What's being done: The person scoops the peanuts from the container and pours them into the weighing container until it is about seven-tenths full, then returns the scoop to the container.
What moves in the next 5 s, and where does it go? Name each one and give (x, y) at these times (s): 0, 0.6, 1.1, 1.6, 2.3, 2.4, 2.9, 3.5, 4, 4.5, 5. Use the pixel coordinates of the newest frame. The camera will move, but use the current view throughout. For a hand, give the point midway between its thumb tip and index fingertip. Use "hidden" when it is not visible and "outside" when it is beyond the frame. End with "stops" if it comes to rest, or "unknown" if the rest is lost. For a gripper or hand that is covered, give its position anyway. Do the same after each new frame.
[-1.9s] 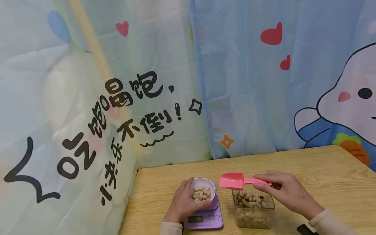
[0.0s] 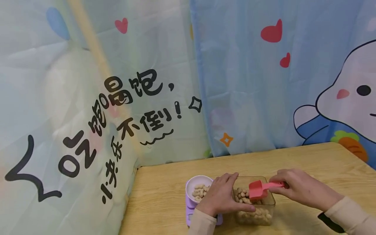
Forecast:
pink plastic scoop: (261, 188) (255, 187) (255, 189) (254, 188) (253, 190) (253, 189) (253, 189) (252, 189) (252, 190) (254, 189) (257, 188)
right hand: (273, 184) (265, 182) (267, 183) (267, 181) (269, 181) (269, 181) (270, 180) (268, 180) (270, 180) (273, 180) (278, 181)

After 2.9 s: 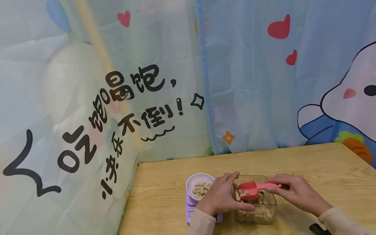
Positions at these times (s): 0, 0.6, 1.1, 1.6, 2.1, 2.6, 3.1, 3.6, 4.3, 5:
pink plastic scoop: (254, 189) (254, 188) (253, 189) (255, 189) (258, 188) (262, 188) (262, 184) (252, 173) (224, 180) (224, 180)
scoopful of peanuts: (243, 193) (242, 194) (241, 193) (242, 191) (245, 189) (248, 189) (248, 184) (238, 175) (212, 185) hidden
left hand: (256, 182) (255, 182) (255, 182) (255, 182) (255, 183) (240, 176) (216, 177) stops
right hand: (271, 181) (270, 180) (271, 180) (274, 181) (280, 181) (283, 181) (284, 179) (272, 169) (243, 173) (240, 175)

